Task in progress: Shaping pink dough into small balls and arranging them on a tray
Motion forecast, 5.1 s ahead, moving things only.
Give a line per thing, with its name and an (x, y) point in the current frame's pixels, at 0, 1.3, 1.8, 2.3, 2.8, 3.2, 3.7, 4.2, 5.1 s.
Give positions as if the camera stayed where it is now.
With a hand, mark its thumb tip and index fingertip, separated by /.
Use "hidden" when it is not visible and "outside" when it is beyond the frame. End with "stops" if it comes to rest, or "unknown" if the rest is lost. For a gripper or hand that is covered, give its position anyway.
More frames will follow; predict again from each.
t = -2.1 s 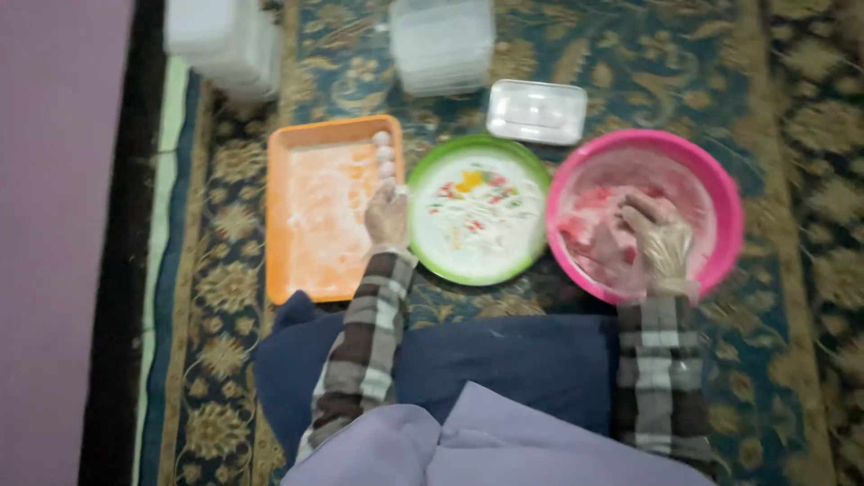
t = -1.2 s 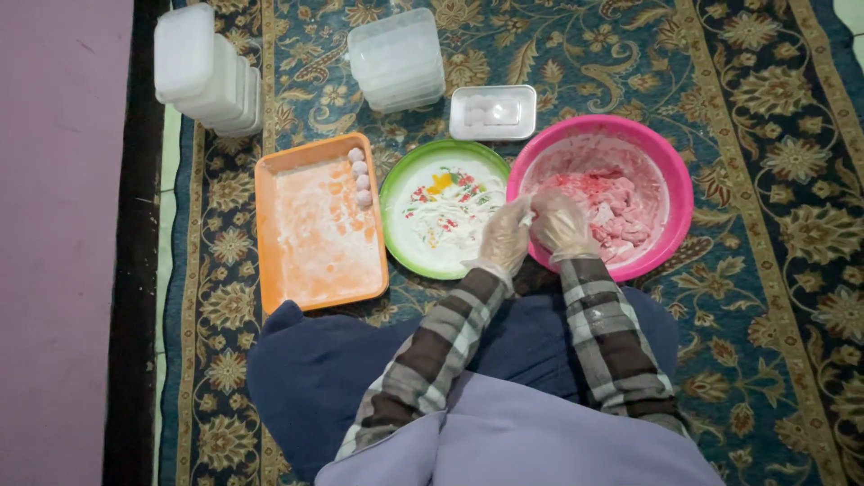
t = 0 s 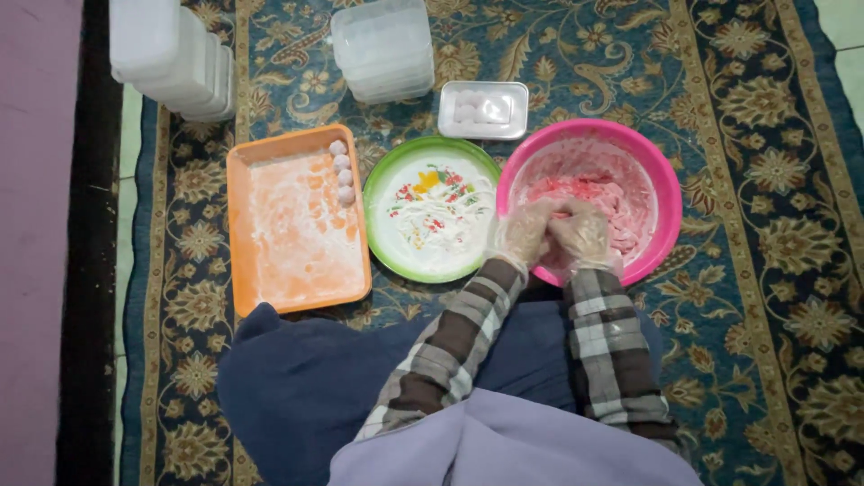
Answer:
piece of pink dough: hidden (577, 221) (626, 197) (569, 202) (532, 220) (540, 218) (531, 223) (509, 231) (481, 267)
left hand: (561, 231)/(566, 201) (542, 228)/(548, 222) (555, 228)/(540, 223) (553, 204)/(553, 191) (552, 222)/(540, 211) (545, 213)/(534, 201) (540, 227)/(529, 220) (515, 227)/(504, 220) (490, 268)/(483, 257)
right hand: (547, 218)/(549, 216) (566, 229)/(565, 215) (622, 209)/(633, 188) (568, 225)/(575, 193) (537, 246)/(535, 220) (535, 239)/(544, 199) (544, 236)/(542, 221) (581, 221)/(585, 208) (477, 292)/(482, 249)

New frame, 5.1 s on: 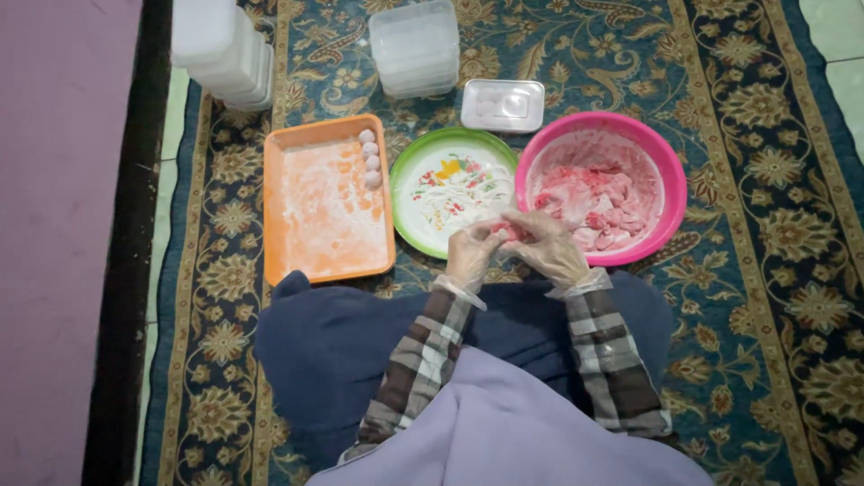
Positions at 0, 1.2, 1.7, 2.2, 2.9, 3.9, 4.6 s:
piece of pink dough: (505, 231) (488, 259) (471, 294) (484, 309) (479, 244) (487, 196) (472, 216)
left hand: (513, 233)/(506, 224) (462, 254)/(454, 249) (489, 290)/(477, 271) (484, 300)/(474, 284) (472, 241)/(464, 238) (464, 201)/(458, 198) (473, 217)/(472, 208)
right hand: (501, 251)/(507, 211) (510, 265)/(516, 249) (499, 340)/(485, 288) (470, 343)/(471, 303) (489, 253)/(497, 233) (510, 196)/(520, 175) (468, 230)/(474, 198)

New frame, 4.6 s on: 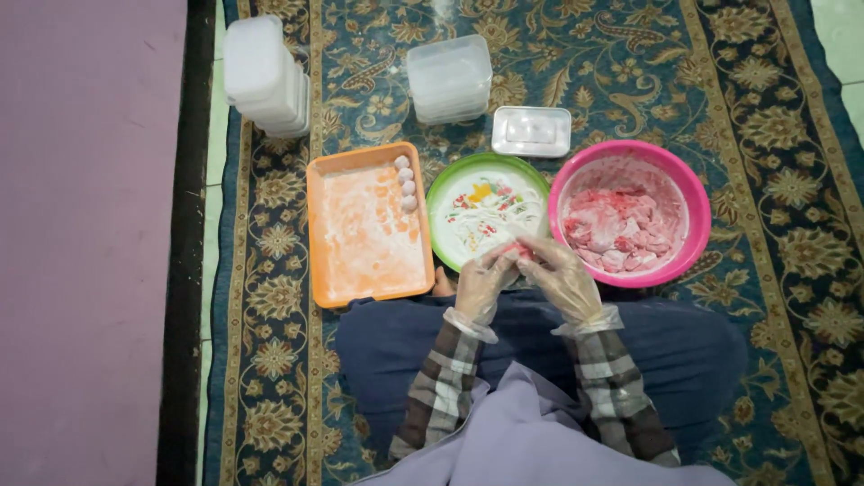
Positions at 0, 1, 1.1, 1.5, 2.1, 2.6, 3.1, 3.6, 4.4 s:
left hand: (519, 251)/(516, 242) (523, 253)/(515, 248) (516, 246)/(509, 243) (491, 238)/(482, 235) (503, 238)/(492, 233) (511, 240)/(504, 233) (517, 245)/(509, 243) (506, 242)/(498, 243) (500, 240)/(494, 238)
right hand: (517, 265)/(521, 235) (527, 259)/(535, 242) (525, 253)/(532, 236) (528, 240)/(537, 227) (537, 237)/(546, 223) (522, 262)/(533, 218) (519, 262)/(514, 244) (535, 253)/(541, 235) (542, 248)/(548, 227)

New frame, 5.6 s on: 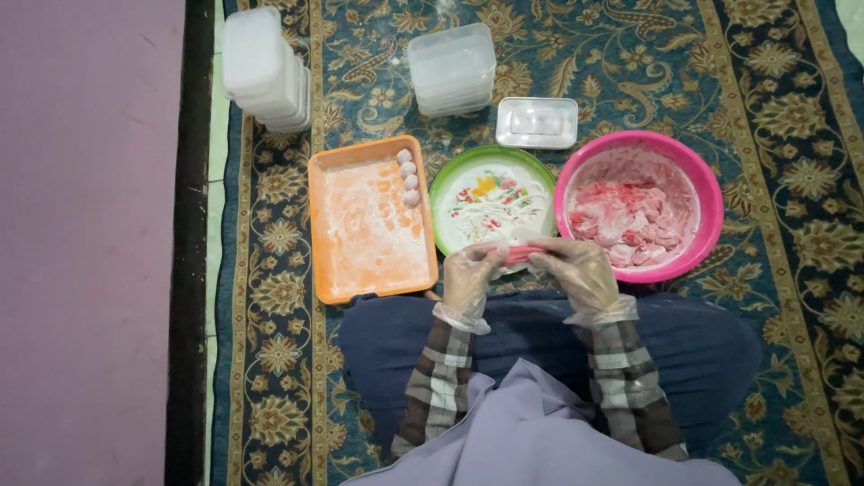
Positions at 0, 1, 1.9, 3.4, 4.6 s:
left hand: (505, 248)/(500, 246) (498, 246)/(494, 245) (518, 258)/(509, 250) (507, 255)/(509, 245) (523, 270)/(512, 262)
right hand: (526, 261)/(528, 243) (561, 248)/(568, 229) (507, 280)/(502, 249) (552, 263)/(556, 234) (535, 273)/(533, 254)

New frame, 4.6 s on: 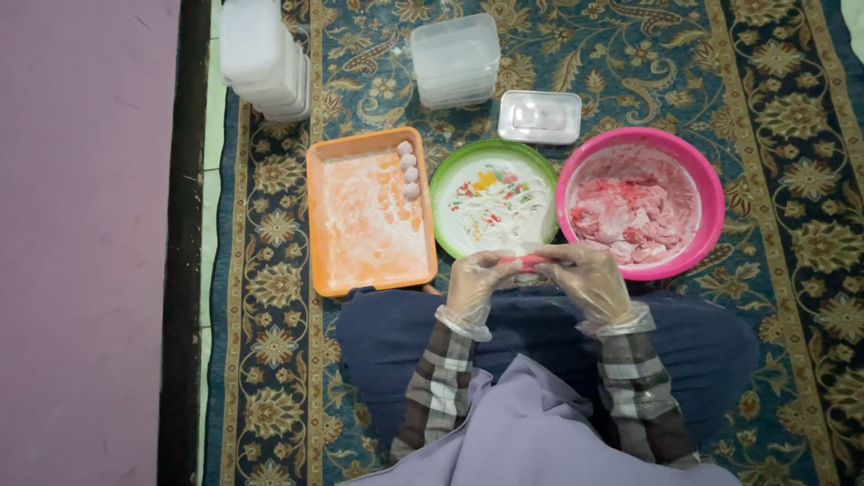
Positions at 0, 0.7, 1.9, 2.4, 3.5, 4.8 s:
left hand: (527, 264)/(515, 255) (513, 259)/(503, 253) (516, 263)/(510, 258) (516, 258)/(510, 256) (501, 246)/(496, 243) (514, 258)/(508, 258)
right hand: (538, 266)/(537, 248) (561, 261)/(567, 241) (514, 282)/(509, 252) (524, 266)/(526, 252) (551, 250)/(560, 235) (528, 267)/(527, 251)

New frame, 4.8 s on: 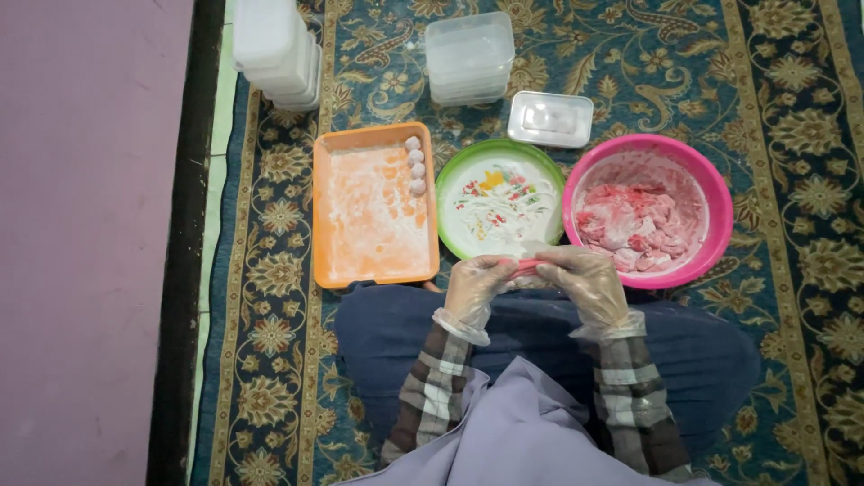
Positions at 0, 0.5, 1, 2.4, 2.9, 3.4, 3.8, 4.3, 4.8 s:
piece of pink dough: (522, 266) (531, 265) (523, 241) (529, 275) (530, 256) (511, 264) (516, 271) (534, 276) (546, 272)
right hand: (531, 271)/(530, 254) (558, 268)/(561, 251) (538, 267)/(542, 236) (542, 280)/(544, 264) (553, 269)/(555, 245) (516, 289)/(524, 243) (520, 279)/(516, 267) (550, 285)/(547, 268) (569, 283)/(567, 267)

